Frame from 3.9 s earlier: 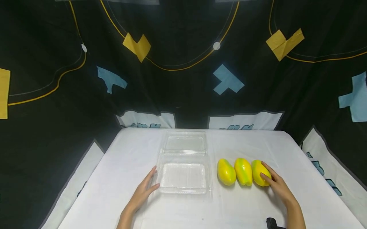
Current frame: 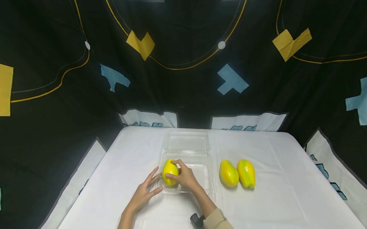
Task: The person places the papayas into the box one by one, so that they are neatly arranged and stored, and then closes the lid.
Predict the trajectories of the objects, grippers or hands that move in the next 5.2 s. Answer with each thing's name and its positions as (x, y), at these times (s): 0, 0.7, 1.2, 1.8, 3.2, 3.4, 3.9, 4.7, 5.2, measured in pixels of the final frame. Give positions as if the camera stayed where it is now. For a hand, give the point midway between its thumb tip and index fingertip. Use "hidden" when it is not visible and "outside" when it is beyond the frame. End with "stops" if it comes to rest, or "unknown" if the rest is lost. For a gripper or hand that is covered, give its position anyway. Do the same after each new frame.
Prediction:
right hand: (165, 168) (165, 168) (166, 166) (183, 154) (247, 159) (245, 162) (241, 167) (246, 167) (245, 161)

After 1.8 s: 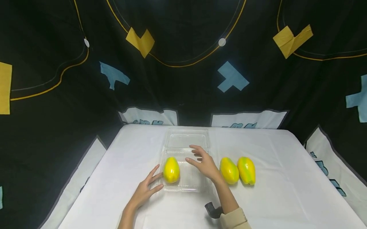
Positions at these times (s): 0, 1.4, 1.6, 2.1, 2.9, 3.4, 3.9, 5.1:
yellow papaya: (247, 170) (247, 170) (247, 170) (246, 171) (250, 172) (248, 165) (225, 155) (188, 168)
right hand: (184, 152) (247, 157) (245, 159) (241, 164) (246, 165) (245, 158) (222, 150) (183, 162)

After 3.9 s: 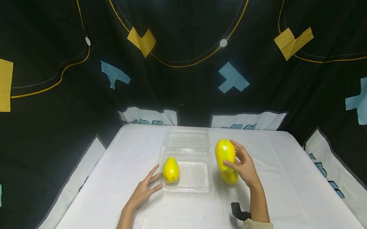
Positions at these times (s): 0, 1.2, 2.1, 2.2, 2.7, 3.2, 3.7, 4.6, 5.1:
yellow papaya: (225, 155) (188, 169) stops
right hand: (222, 150) (183, 162) (182, 163) (181, 163) (181, 164) (182, 163) (184, 161) (223, 146) (229, 155)

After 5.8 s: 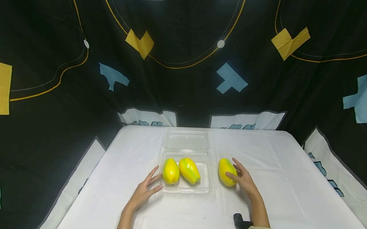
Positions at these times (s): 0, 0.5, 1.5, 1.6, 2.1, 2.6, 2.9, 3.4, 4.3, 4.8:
yellow papaya: (227, 172) (227, 172) (222, 162) (218, 161) (207, 163) (204, 166) stops
right hand: (224, 164) (221, 166) (217, 157) (213, 156) (200, 158) (197, 160) stops

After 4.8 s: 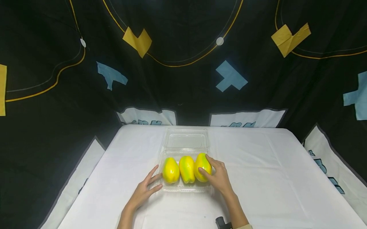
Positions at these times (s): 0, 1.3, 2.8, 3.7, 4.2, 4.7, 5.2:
clear plastic box with hinged lid: (186, 159) (186, 159) (188, 157) (188, 157) (188, 163) (188, 167) (188, 169)
right hand: (198, 161) (213, 127) (207, 131) (211, 120) (213, 135) (214, 157) (214, 167)

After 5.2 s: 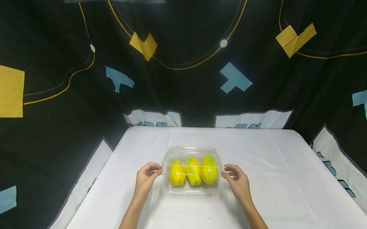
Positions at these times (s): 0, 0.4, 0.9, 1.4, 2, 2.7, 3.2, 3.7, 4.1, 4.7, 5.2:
left hand: (158, 168) (158, 175) (157, 177) (159, 179) (160, 180) stops
right hand: (219, 168) (219, 174) (218, 178) stops

